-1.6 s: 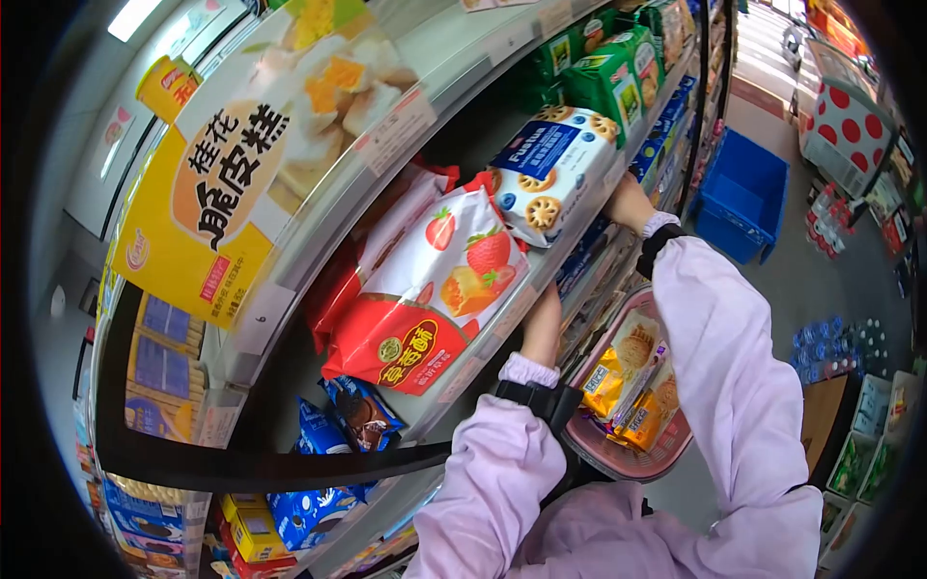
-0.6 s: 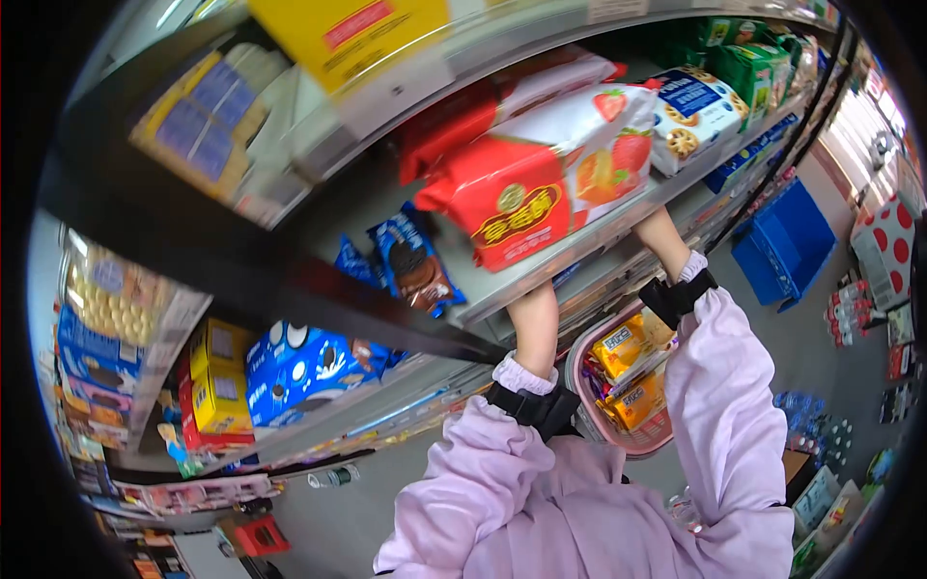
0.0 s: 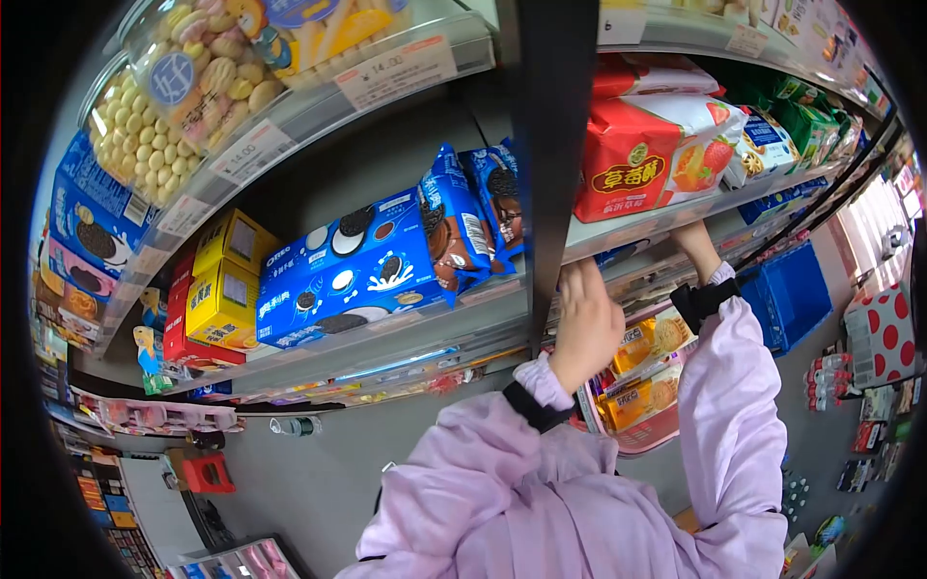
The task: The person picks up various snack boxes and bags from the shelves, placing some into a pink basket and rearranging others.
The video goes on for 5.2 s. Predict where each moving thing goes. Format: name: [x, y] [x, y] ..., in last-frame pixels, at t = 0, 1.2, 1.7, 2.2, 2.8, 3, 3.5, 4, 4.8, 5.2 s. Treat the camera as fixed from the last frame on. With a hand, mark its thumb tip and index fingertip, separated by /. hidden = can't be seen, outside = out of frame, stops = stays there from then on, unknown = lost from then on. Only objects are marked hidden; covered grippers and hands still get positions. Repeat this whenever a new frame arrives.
dark blue Oreo boxes: [620, 255] hidden hidden hidden [424, 325] [411, 326] [401, 332] [422, 322] [327, 351] [272, 366]
left hand: [609, 300]/[593, 256] [437, 292]/[435, 280] [360, 321]/[364, 310] [350, 326]/[354, 314] [347, 310]/[361, 293] [347, 311]/[361, 292] [354, 318]/[363, 311] [372, 318]/[379, 305] [283, 346]/[284, 337] [232, 359]/[231, 352]
right hand: [663, 214]/[661, 199] [632, 228]/[624, 226] [571, 239]/[561, 239] [567, 258]/[557, 258] [477, 358]/[497, 320] [468, 315]/[492, 288] [460, 296]/[465, 270] [479, 287]/[479, 266] [370, 322]/[376, 307] [305, 347]/[313, 337]

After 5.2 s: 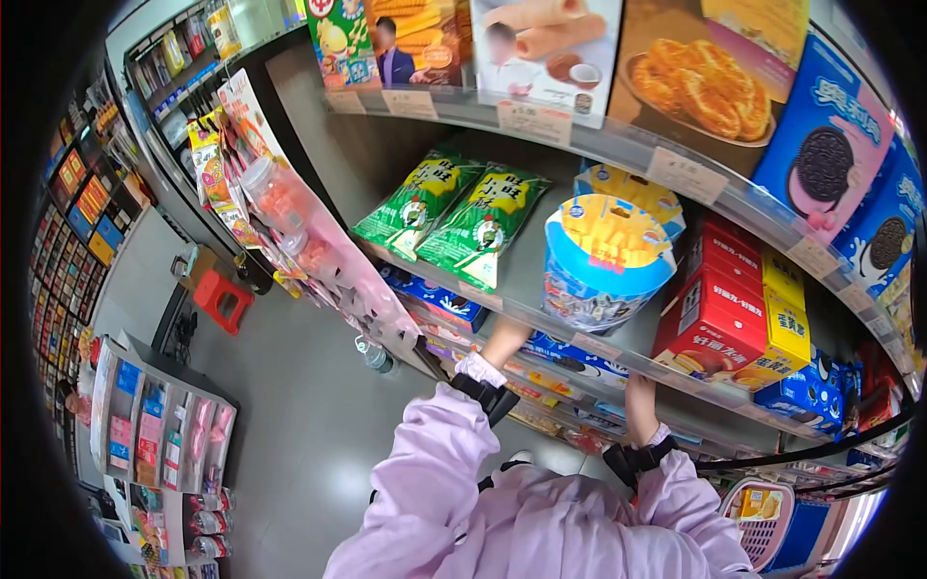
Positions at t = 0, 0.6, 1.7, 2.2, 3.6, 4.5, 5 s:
left hand: [533, 310]/[534, 301] [538, 324]/[537, 314] [549, 348]/[539, 332] [593, 386]/[602, 359] [737, 545]/[743, 541] outside unknown
right hand: [629, 368]/[630, 360] [635, 378]/[630, 356] [601, 354]/[598, 348] [651, 417]/[645, 396] outside/[739, 575] unknown

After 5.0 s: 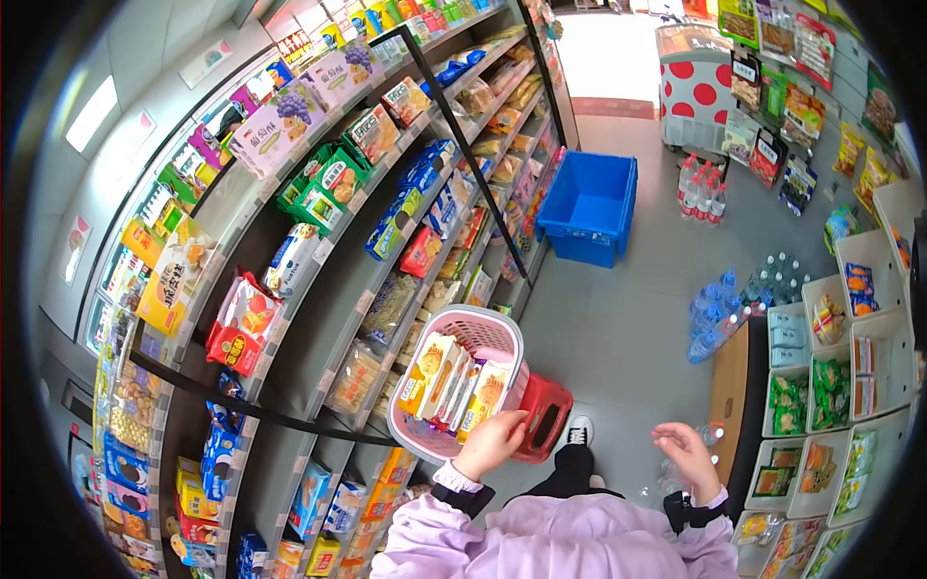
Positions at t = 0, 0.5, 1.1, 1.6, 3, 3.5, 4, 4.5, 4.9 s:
blue and green Oreo box: [392, 226] [392, 226] [392, 226] [394, 227] [410, 356] [444, 570] outside [329, 544] [274, 519]
left hand: [521, 428]/[525, 415] [436, 361]/[435, 352] [421, 311]/[415, 308] [370, 257]/[362, 260] [389, 399]/[378, 407] outside outside outside [271, 552]/[261, 552]
right hand: [661, 440]/[657, 429] [567, 309]/[562, 304] [509, 223]/[501, 225] [421, 191]/[416, 184] [439, 305]/[421, 291] [452, 520]/[418, 513] [424, 546]/[392, 535] [339, 517]/[320, 502] [283, 496]/[268, 481]

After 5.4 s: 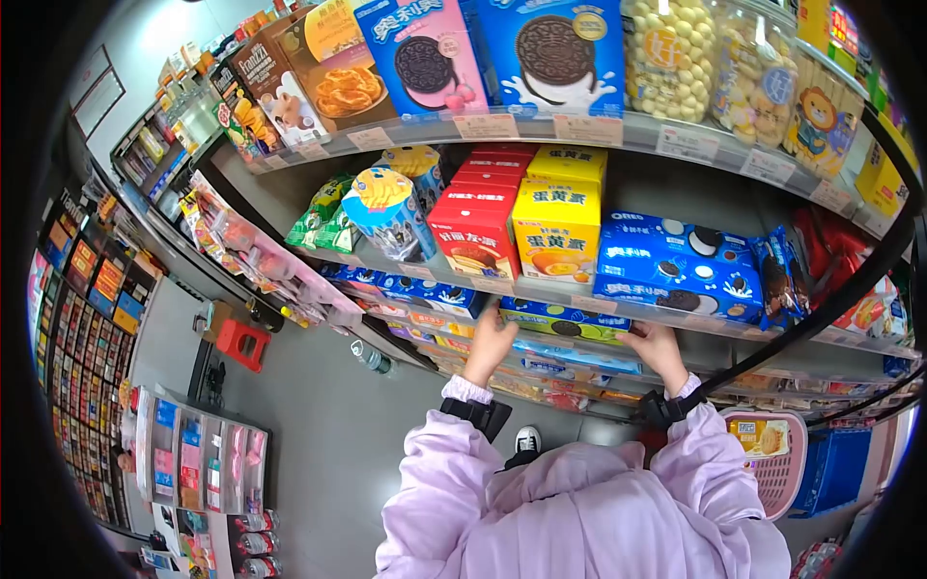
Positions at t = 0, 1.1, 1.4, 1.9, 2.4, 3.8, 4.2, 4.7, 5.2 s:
blue and green Oreo box: [565, 318] [538, 311] stops
left hand: [511, 324]/[501, 298] [535, 423]/[534, 396] [553, 485]/[553, 460] [555, 563]/[560, 539] outside/[583, 574] [841, 495]/[843, 481] [853, 445]/[854, 433] [887, 401]/[885, 388] [896, 349]/[893, 340]
right hand: [620, 338]/[625, 316] [638, 417]/[635, 391] [646, 467]/[641, 449] [618, 570]/[615, 551] outside unknown

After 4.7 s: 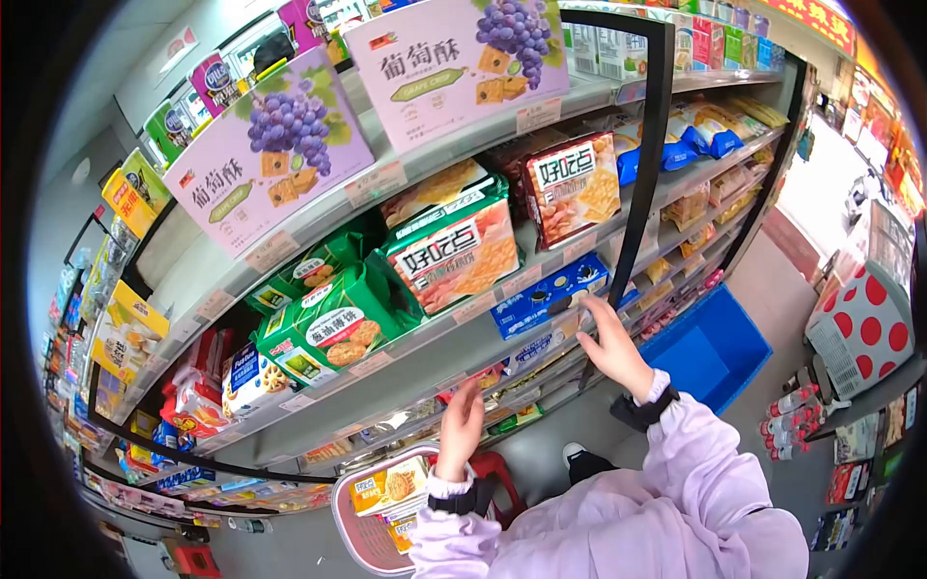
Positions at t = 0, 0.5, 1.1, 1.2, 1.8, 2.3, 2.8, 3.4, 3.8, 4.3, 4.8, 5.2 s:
stack of blue Oreo boxes: [549, 295] [539, 301] [541, 302] [541, 302] [519, 314] [478, 409] [470, 497] outside outside outside [214, 508] [211, 476]
left hand: [480, 400]/[473, 381] [500, 295]/[491, 287] [496, 295]/[488, 288] [497, 294]/[489, 289] [462, 315]/[459, 314] [419, 438]/[403, 420] [413, 530]/[395, 509] outside outside outside [191, 518]/[187, 506] [184, 477]/[183, 467]
right hand: [582, 338]/[587, 302] [563, 268]/[574, 245] [565, 265]/[576, 256] [565, 264]/[576, 256] [551, 278]/[553, 258] [522, 393]/[528, 353] [515, 496]/[524, 458] outside/[476, 561] outside outside/[271, 574] [219, 513]/[213, 495] [209, 472]/[206, 457]

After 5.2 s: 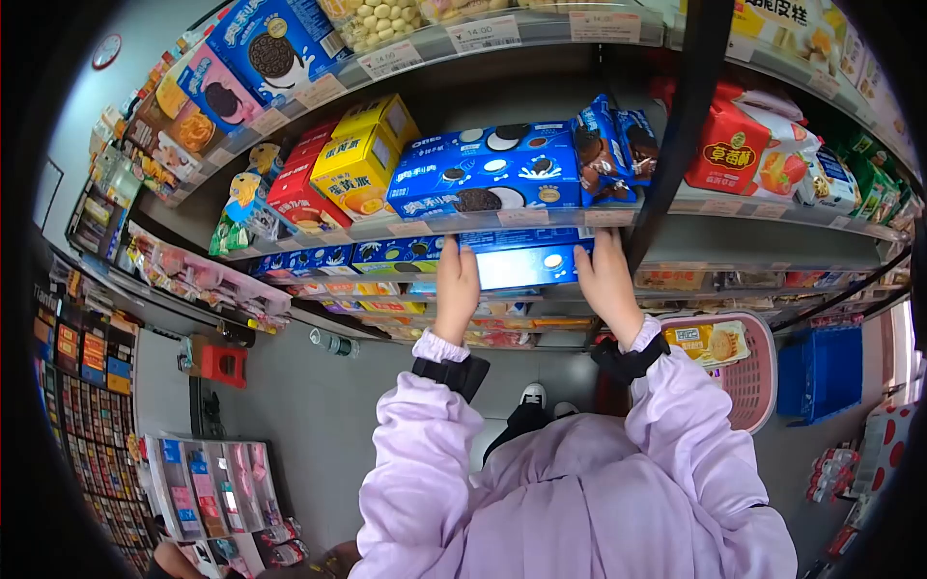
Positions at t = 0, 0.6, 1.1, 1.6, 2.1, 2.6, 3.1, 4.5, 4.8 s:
stack of blue Oreo boxes: [524, 261] [542, 266] [515, 249] [515, 239] stops
yellow and white biscuit pack: [705, 343] [705, 343] [705, 343] [705, 343] [705, 343] [701, 344] [725, 348] [664, 215] [664, 215]
yellow and white biscuit pack: [694, 403] [694, 403] [694, 403] [694, 403] [694, 403] [694, 403] [694, 403] [679, 406] [675, 408]
left hand: [465, 247]/[456, 228] [494, 232]/[498, 224] [502, 245]/[493, 220] [593, 372]/[602, 358] [676, 367]/[674, 357] [672, 353]/[665, 352] [693, 355]/[688, 339] [656, 403]/[654, 399] [652, 408]/[649, 406]
right hand: [583, 249]/[593, 221] [577, 232]/[584, 222] [569, 269]/[587, 243] [673, 416]/[682, 396] [756, 392]/[761, 378] [735, 352]/[735, 350] [776, 367]/[778, 355] [712, 406]/[718, 400] [706, 405]/[713, 406]

